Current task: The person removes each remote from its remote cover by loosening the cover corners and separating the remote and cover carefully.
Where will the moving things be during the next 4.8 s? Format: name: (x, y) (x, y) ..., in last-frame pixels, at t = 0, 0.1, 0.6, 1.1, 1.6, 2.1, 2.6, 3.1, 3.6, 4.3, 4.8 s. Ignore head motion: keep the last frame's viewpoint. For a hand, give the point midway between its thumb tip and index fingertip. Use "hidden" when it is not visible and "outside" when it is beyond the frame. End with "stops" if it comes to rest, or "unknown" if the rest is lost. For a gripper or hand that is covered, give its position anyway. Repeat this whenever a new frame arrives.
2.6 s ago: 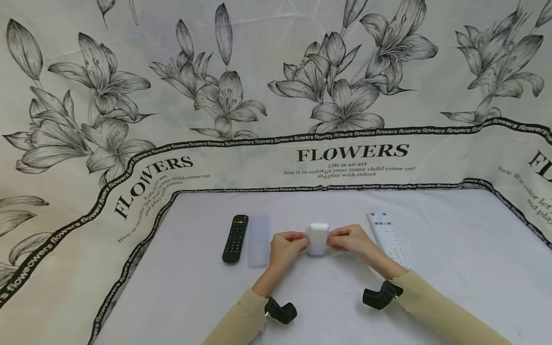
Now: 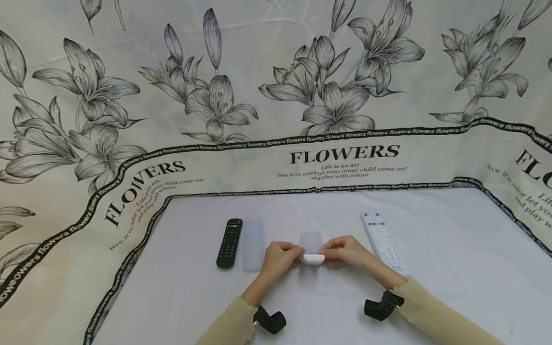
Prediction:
small translucent remote cover: (311, 242) (311, 245) (313, 238) (310, 237) (311, 234) (313, 233) (312, 229) (311, 235) stops
left hand: (311, 250) (312, 251) (313, 243) (311, 236) (310, 235) (314, 238) (317, 241) (313, 240) (314, 240) (315, 245) (317, 247)
right hand: (329, 252) (328, 253) (330, 244) (331, 239) (330, 231) (331, 229) (331, 225) (331, 220) (328, 218) stops

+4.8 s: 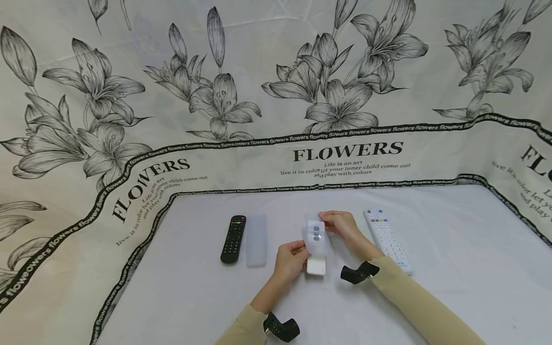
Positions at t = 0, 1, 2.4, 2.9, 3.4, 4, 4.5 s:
small translucent remote cover: (316, 236) (316, 230) (316, 224) (315, 223) (315, 219) (319, 219) (328, 234)

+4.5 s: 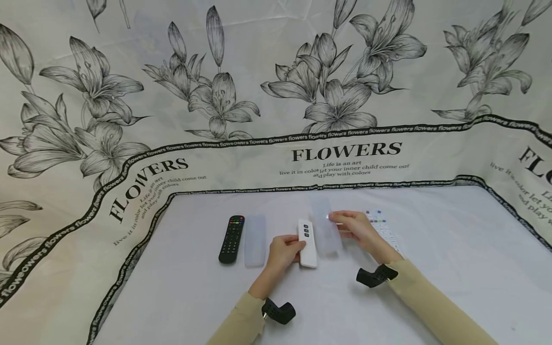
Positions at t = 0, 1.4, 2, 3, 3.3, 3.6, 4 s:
left hand: (312, 239) (303, 235) (302, 235) (331, 227) (350, 225) (366, 225) (374, 228)
right hand: (337, 213) (336, 226) (339, 228) (367, 220) (385, 215) (395, 215) (401, 218)

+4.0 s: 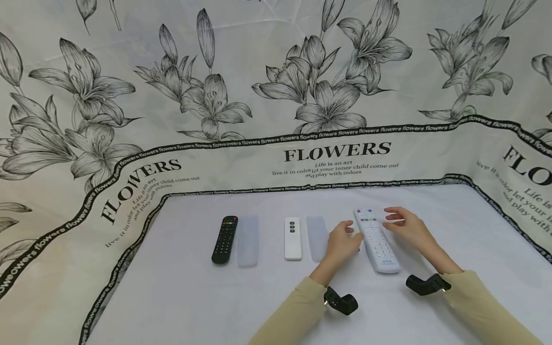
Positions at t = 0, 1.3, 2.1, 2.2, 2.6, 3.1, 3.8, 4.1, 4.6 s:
large white remote with colored buttons: (376, 240) (377, 240) (379, 231) (380, 230) (378, 229) (377, 222) (375, 209) (374, 212) (373, 219)
large translucent remote cover: (378, 243) (379, 243) (381, 235) (381, 234) (380, 233) (377, 224) (375, 211) (374, 214) (373, 221)
left hand: (365, 227) (373, 232) (375, 228) (375, 228) (376, 227) (373, 221) (374, 212) (374, 211) (372, 215)

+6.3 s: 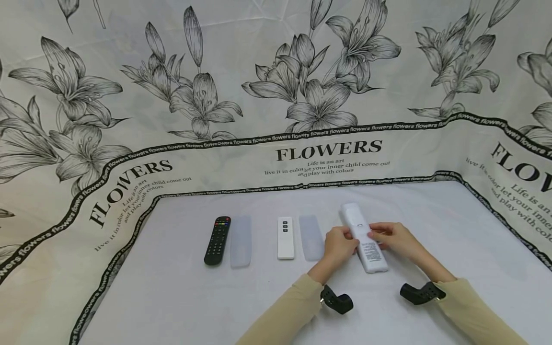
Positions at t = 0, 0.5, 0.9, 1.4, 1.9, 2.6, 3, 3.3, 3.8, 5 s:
left hand: (364, 240) (362, 241) (358, 235) (350, 214) (352, 215) (354, 209) (355, 205) stops
right hand: (375, 230) (375, 233) (377, 232) (371, 212) (366, 210) (368, 204) (372, 202) (374, 202) (375, 200) (376, 196)

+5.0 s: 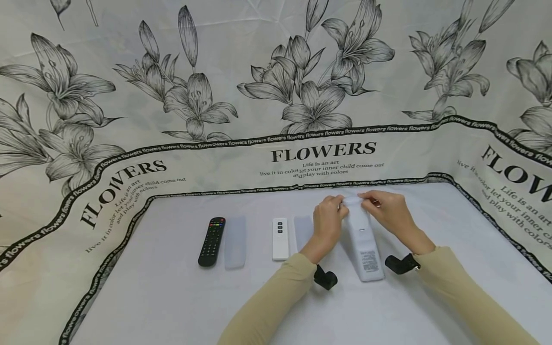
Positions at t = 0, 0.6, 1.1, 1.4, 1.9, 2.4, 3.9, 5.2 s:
large white remote with colored buttons: (363, 239) (361, 239) (361, 231) (361, 231) (362, 231) (365, 232) (363, 223) (364, 226)
large translucent remote cover: (363, 241) (361, 241) (361, 234) (361, 235) (362, 236) (364, 237) (361, 229) (362, 233)
left hand: (351, 203) (351, 200) (354, 195) (356, 197) (358, 201) (362, 208) (361, 216) (360, 222)
right hand: (370, 198) (373, 195) (376, 189) (377, 192) (377, 200) (382, 203) (381, 218) (381, 221)

